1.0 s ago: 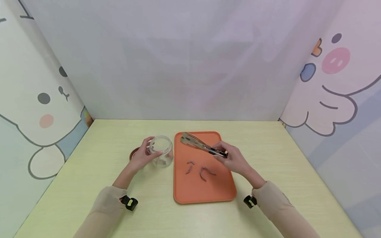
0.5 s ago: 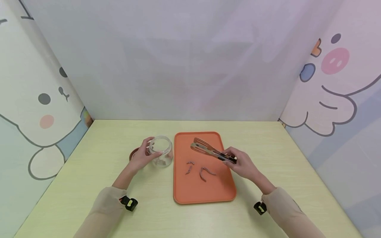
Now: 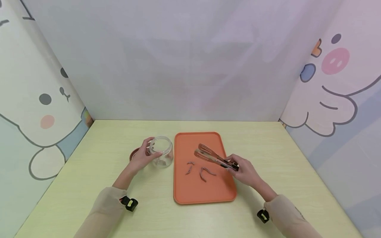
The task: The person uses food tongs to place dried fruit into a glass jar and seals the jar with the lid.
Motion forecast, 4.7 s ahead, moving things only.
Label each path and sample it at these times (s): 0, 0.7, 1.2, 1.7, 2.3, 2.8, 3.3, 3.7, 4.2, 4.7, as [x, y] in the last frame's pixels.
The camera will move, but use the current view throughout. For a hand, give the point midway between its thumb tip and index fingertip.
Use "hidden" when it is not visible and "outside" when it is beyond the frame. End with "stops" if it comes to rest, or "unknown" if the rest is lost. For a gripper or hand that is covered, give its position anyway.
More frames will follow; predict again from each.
metal food tongs: [218, 159] [216, 167] [213, 168] [213, 169] [217, 164] [221, 154] [222, 145] [214, 143] [202, 144] [190, 146]
small curved dried fruit strip: [190, 163] [190, 163] [190, 163] [190, 164] [192, 158] [197, 145] [196, 135] [187, 134] [174, 136] [164, 138]
right hand: [227, 167] [224, 175] [221, 176] [221, 177] [225, 172] [229, 162] [229, 152] [221, 150] [209, 152] [198, 153]

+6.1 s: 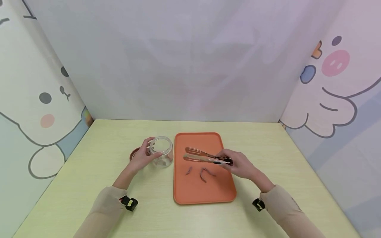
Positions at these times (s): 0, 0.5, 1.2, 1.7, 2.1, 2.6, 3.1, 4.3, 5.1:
metal food tongs: [210, 158] [214, 166] [211, 167] [211, 170] [212, 170] [215, 165] [219, 153] [202, 142] [189, 145]
short dried fruit strip: [189, 171] [189, 171] [189, 171] [185, 172] [185, 170] [189, 162] [192, 147] [174, 137] [160, 141]
right hand: [219, 164] [223, 169] [220, 170] [221, 173] [221, 174] [224, 170] [228, 160] [211, 148] [196, 151]

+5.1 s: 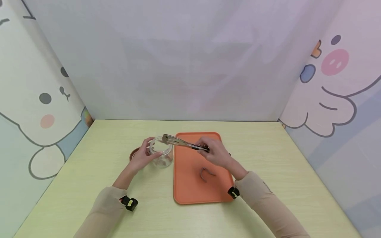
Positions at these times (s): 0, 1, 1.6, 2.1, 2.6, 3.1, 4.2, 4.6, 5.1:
metal food tongs: [189, 145] [215, 146] [227, 156] [233, 169] [233, 174] [233, 176] [233, 173] [234, 165] [231, 152]
thin dried fruit strip: [210, 173] [210, 173] [210, 173] [210, 173] [210, 173] [210, 173] [208, 165] [207, 156] [205, 143]
right hand: [196, 150] [221, 153] [234, 164] [241, 176] [242, 181] [242, 184] [242, 181] [243, 172] [241, 159]

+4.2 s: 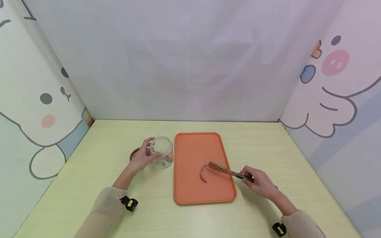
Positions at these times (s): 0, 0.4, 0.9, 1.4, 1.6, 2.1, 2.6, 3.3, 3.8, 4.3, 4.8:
metal food tongs: [233, 173] [234, 165] [231, 152] [221, 148] [215, 148] [204, 148] [195, 148] [188, 146] [199, 147] [215, 156] [223, 167]
thin dried fruit strip: [208, 165] [207, 156] [205, 144] [194, 139] [189, 140] [178, 141] [166, 141] hidden hidden hidden hidden
right hand: [243, 181] [243, 173] [241, 160] [230, 154] [224, 155] [212, 155] [202, 155] [196, 152] [206, 154] [222, 163] [231, 174]

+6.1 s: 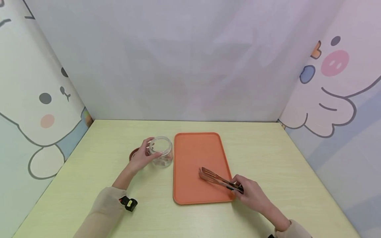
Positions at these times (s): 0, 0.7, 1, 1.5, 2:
metal food tongs: [224, 182] [224, 181] [225, 179] [226, 172] [225, 160]
long curved dried fruit strip: [201, 175] [201, 172] [201, 168] [201, 159] [201, 145]
right hand: [233, 192] [234, 191] [235, 189] [233, 182] [232, 169]

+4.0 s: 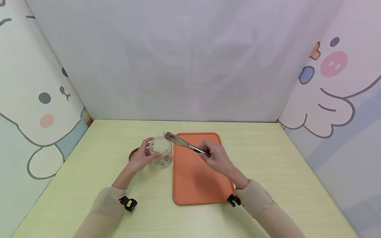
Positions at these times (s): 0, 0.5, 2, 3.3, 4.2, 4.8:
metal food tongs: [190, 146] [186, 147] [224, 141] [250, 154] [255, 167] [258, 170]
right hand: [198, 154] [193, 155] [227, 151] [253, 161] [257, 169] [261, 170]

